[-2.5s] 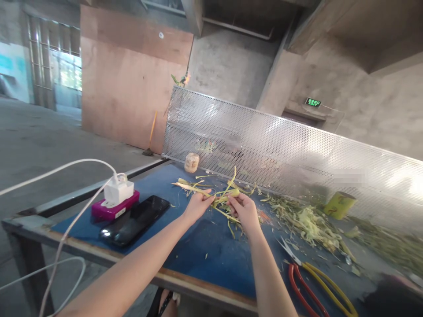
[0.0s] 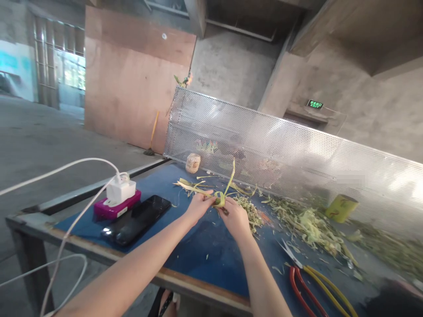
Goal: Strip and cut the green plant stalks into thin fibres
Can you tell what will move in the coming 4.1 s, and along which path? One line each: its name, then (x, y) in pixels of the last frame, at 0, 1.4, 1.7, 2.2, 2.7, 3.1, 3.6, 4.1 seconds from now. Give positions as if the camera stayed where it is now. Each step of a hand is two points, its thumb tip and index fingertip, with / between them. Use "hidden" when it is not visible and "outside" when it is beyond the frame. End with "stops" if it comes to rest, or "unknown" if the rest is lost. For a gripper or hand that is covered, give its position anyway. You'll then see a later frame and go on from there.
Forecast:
yellow-green plant stalk with long leaf strips: (219, 199) (215, 198) (214, 197) (197, 187) (206, 193) (208, 191) (208, 190) (220, 202)
left hand: (218, 197)/(215, 190) (216, 196)/(218, 196) (216, 196)/(219, 195) (201, 187)/(199, 188) (206, 190)/(203, 189) (209, 189)/(205, 184) (209, 189)/(203, 181) (223, 205)/(221, 191)
right hand: (219, 207)/(216, 208) (215, 209)/(214, 213) (213, 209)/(213, 210) (208, 225)/(211, 240) (213, 211)/(211, 222) (215, 208)/(213, 218) (212, 213)/(210, 229) (227, 196)/(226, 198)

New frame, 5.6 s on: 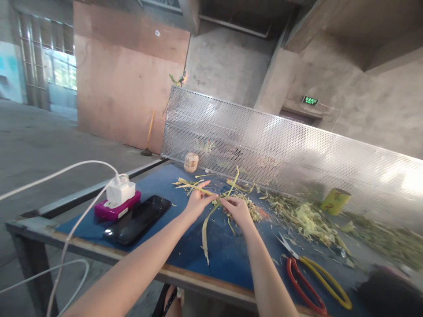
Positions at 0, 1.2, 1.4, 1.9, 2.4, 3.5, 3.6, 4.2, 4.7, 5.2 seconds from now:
yellow-green plant stalk with long leaf strips: (219, 200) (219, 201) (216, 198) (213, 194) (210, 193) (222, 203) (222, 203) (218, 202) stops
left hand: (218, 195)/(211, 181) (220, 198)/(211, 188) (218, 195)/(208, 186) (217, 194)/(202, 181) (214, 193)/(204, 182) (226, 206)/(215, 190) (227, 208)/(216, 190) (223, 206)/(206, 188) (218, 195)/(202, 180) (217, 195)/(205, 177)
right hand: (220, 199)/(220, 206) (224, 200)/(228, 196) (221, 202)/(223, 201) (212, 208)/(213, 217) (209, 214)/(212, 223) (224, 197)/(226, 204) (225, 197)/(224, 202) (226, 201)/(223, 203) (220, 204)/(217, 201) (218, 201)/(219, 208)

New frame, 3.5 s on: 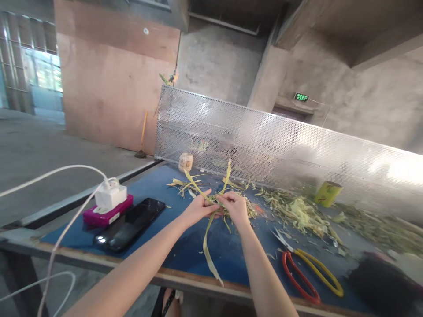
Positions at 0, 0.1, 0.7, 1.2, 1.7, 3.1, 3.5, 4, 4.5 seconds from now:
left hand: (221, 205)/(210, 189) (221, 207)/(211, 190) (217, 205)/(201, 188) (212, 195)/(196, 181) (212, 194)/(199, 176) (216, 201)/(209, 181) (216, 200)/(209, 181) (220, 203)/(212, 181) (220, 202)/(210, 187)
right hand: (218, 197)/(220, 203) (219, 196)/(219, 201) (221, 200)/(218, 202) (215, 203)/(212, 200) (213, 201)/(214, 208) (218, 198)/(218, 186) (220, 199)/(220, 189) (218, 198)/(217, 199) (218, 195)/(221, 200)

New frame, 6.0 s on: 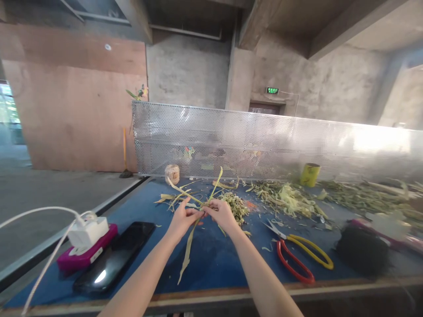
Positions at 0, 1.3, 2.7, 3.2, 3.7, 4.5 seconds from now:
yellow-green plant stalk with long leaf strips: (202, 208) (192, 208) (195, 204) (196, 205) (203, 208) (205, 209)
left hand: (204, 211)/(189, 197) (196, 205)/(182, 195) (196, 207)/(181, 191) (195, 206)/(182, 192) (205, 214)/(194, 193) (208, 214)/(201, 196)
right hand: (203, 208)/(204, 210) (199, 221)/(193, 217) (208, 210)/(198, 205) (204, 214)/(194, 216) (207, 208)/(203, 200) (207, 206)/(209, 194)

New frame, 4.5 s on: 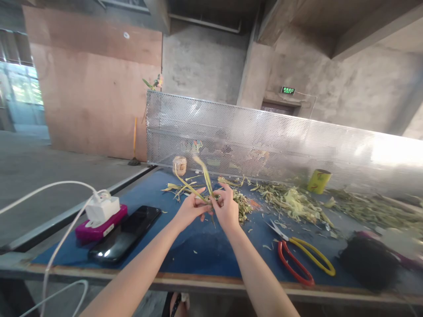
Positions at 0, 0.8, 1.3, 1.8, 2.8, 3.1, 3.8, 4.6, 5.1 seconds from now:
yellow-green plant stalk with long leaf strips: (210, 201) (207, 201) (208, 201) (208, 203) (210, 201) (207, 200) (202, 200) (200, 197) (201, 197)
left hand: (213, 206)/(207, 189) (213, 203)/(217, 201) (215, 209)/(219, 201) (214, 205)/(219, 207) (212, 206)/(213, 200) (210, 203)/(213, 198) (208, 201)/(211, 194) (202, 193)/(202, 193) (200, 194)/(197, 187)
right hand: (212, 198)/(216, 187) (211, 198)/(208, 192) (214, 195)/(205, 195) (212, 198)/(210, 203) (214, 199)/(218, 202) (212, 205)/(209, 201) (207, 204)/(200, 190) (209, 205)/(212, 209) (218, 216)/(224, 224)

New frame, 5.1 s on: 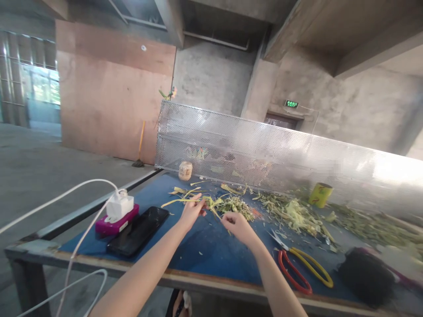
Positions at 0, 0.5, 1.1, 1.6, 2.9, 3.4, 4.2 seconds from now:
yellow-green plant stalk with long leaf strips: (208, 201) (203, 198) (207, 199) (206, 197) (218, 198) (218, 198) (226, 197)
left hand: (207, 198)/(204, 192) (200, 197)/(198, 190) (209, 201)/(202, 188) (206, 197)/(198, 187) (223, 200)/(212, 182) (221, 199)/(209, 181) (226, 197)/(217, 180)
right hand: (223, 220)/(228, 227) (230, 236)/(235, 243) (209, 215)/(213, 223) (216, 221)/(219, 238) (217, 184)/(217, 185) (225, 196)/(221, 198) (227, 197)/(225, 204)

